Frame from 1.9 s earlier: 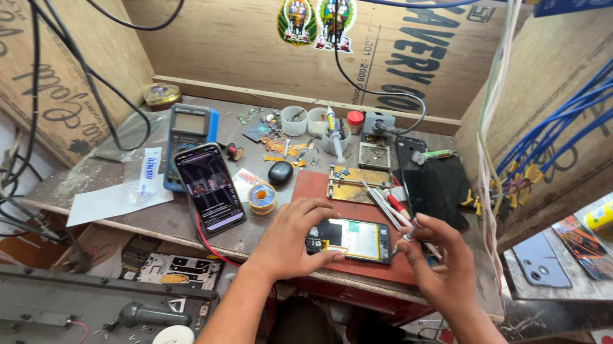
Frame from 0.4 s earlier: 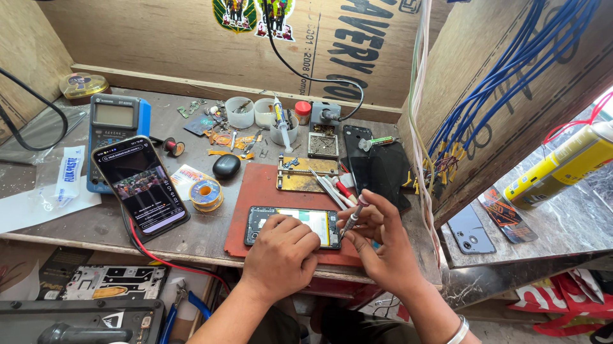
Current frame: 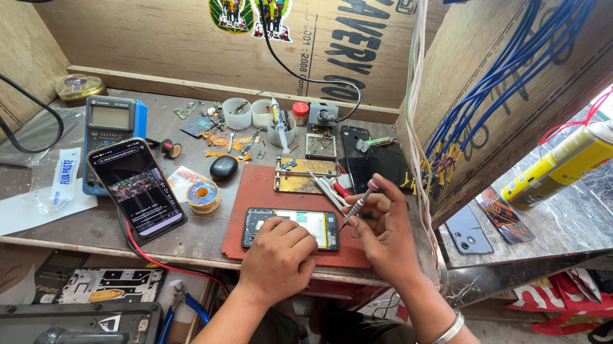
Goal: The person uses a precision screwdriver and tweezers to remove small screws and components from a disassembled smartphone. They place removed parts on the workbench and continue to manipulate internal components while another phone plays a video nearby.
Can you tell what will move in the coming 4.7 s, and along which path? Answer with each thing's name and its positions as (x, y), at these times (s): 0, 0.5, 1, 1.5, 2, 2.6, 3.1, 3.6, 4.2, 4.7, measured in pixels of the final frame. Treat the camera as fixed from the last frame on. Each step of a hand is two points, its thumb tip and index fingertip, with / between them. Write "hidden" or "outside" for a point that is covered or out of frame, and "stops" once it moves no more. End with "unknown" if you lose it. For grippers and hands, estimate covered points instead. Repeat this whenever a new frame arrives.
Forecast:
silver precision screwdriver: (356, 207) (349, 207) (333, 207) (336, 212) (340, 213) (341, 212) (351, 212) (370, 208) (394, 222) (392, 219)
left hand: (309, 254)/(308, 250) (308, 251)/(307, 248) (301, 259)/(300, 256) (299, 259)/(296, 258) (302, 258)/(299, 257) (304, 259)/(301, 257) (313, 262)/(312, 261) (334, 258)/(336, 255) (349, 265)/(351, 268) (351, 263)/(351, 267)
right hand: (352, 221)/(374, 179) (345, 222)/(362, 180) (335, 219)/(337, 193) (332, 212)/(344, 188) (348, 209)/(348, 190) (345, 212)/(349, 189) (345, 215)/(358, 194) (373, 214)/(376, 191) (383, 227)/(400, 204) (390, 224)/(394, 203)

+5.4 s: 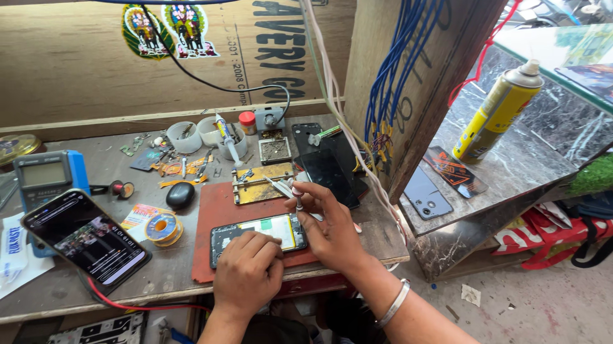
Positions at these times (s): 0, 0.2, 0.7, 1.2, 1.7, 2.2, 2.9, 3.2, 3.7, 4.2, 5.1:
silver precision screwdriver: (299, 204) (297, 194) (286, 190) (284, 184) (274, 191) (279, 188) (268, 195) (270, 197) (271, 190) (274, 199) (272, 206)
left hand: (274, 254)/(275, 256) (270, 252)/(271, 252) (256, 243)/(255, 242) (252, 242)/(250, 243) (250, 246)/(247, 246) (250, 245)/(246, 244) (248, 244)/(249, 222) (259, 250)/(246, 198) (256, 253)/(248, 202) (271, 242)/(255, 213) (257, 250)/(254, 242)
right hand: (295, 216)/(295, 183) (291, 209)/(301, 172) (288, 204)/(288, 163) (284, 197)/(288, 156) (281, 203)/(275, 165) (268, 201)/(281, 167) (274, 194)/(263, 168) (272, 188)/(267, 166) (273, 197)/(266, 170) (278, 201)/(267, 177) (278, 196)/(267, 169)

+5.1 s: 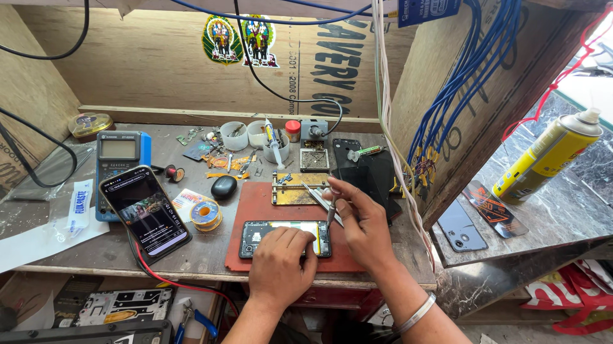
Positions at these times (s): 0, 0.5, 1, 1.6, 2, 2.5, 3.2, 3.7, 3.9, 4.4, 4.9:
silver precision screwdriver: (331, 210) (334, 198) (328, 201) (323, 199) (320, 201) (326, 201) (329, 199) (334, 192) (335, 191) (332, 190) (319, 199)
right hand: (337, 203)/(331, 178) (328, 212)/(338, 174) (330, 210)/(332, 173) (314, 208)/(321, 178) (309, 211)/(317, 178) (321, 197)/(325, 177) (333, 192)/(324, 172) (326, 203)/(336, 166) (332, 201)/(339, 163) (331, 201)/(332, 164) (318, 208)/(310, 180)

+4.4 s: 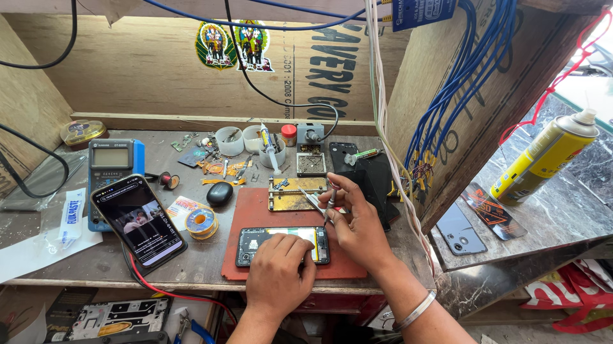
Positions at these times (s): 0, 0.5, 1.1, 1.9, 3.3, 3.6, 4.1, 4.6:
silver precision screwdriver: (330, 202) (317, 211) (331, 203) (327, 204) (322, 195) (321, 196) (313, 212) (319, 197)
right hand: (330, 212)/(330, 174) (316, 221)/(308, 192) (330, 207)/(335, 184) (330, 199)/(323, 177) (322, 201)/(324, 166) (321, 204)/(321, 168) (309, 206)/(305, 181) (311, 203)/(319, 173)

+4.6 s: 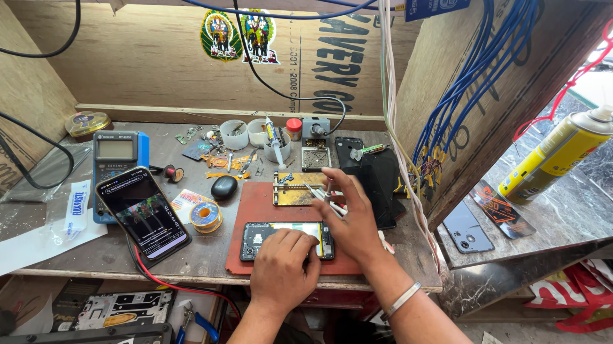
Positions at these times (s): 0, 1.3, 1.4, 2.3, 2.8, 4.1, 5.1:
silver precision screwdriver: (327, 198) (328, 201) (330, 197) (327, 200) (333, 196) (320, 212) (326, 204)
right hand: (318, 203)/(327, 173) (327, 202)/(325, 172) (320, 206)/(331, 171) (327, 207)/(327, 171) (326, 209)/(339, 165) (318, 214)/(312, 186) (324, 202)/(323, 175)

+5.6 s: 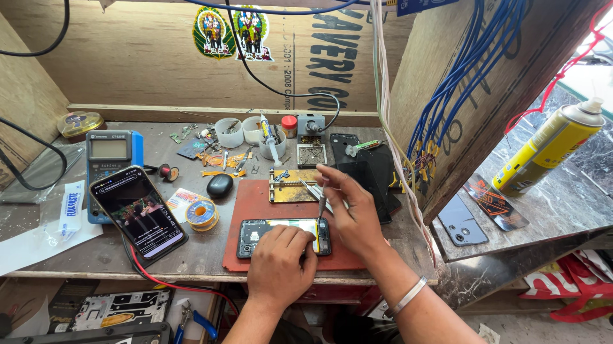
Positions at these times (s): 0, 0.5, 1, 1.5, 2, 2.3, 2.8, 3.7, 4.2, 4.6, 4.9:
silver precision screwdriver: (322, 200) (329, 194) (339, 208) (336, 209) (322, 211) (324, 212) (327, 204) (332, 201) (340, 210) (336, 221) (334, 223)
right hand: (329, 193)/(322, 170) (325, 210)/(332, 169) (339, 221)/(352, 178) (335, 220)/(346, 179) (322, 219)/(319, 191) (328, 208)/(319, 182) (323, 205)/(325, 183) (328, 209)/(330, 181) (337, 219)/(345, 179) (334, 231)/(339, 189) (333, 234)/(336, 191)

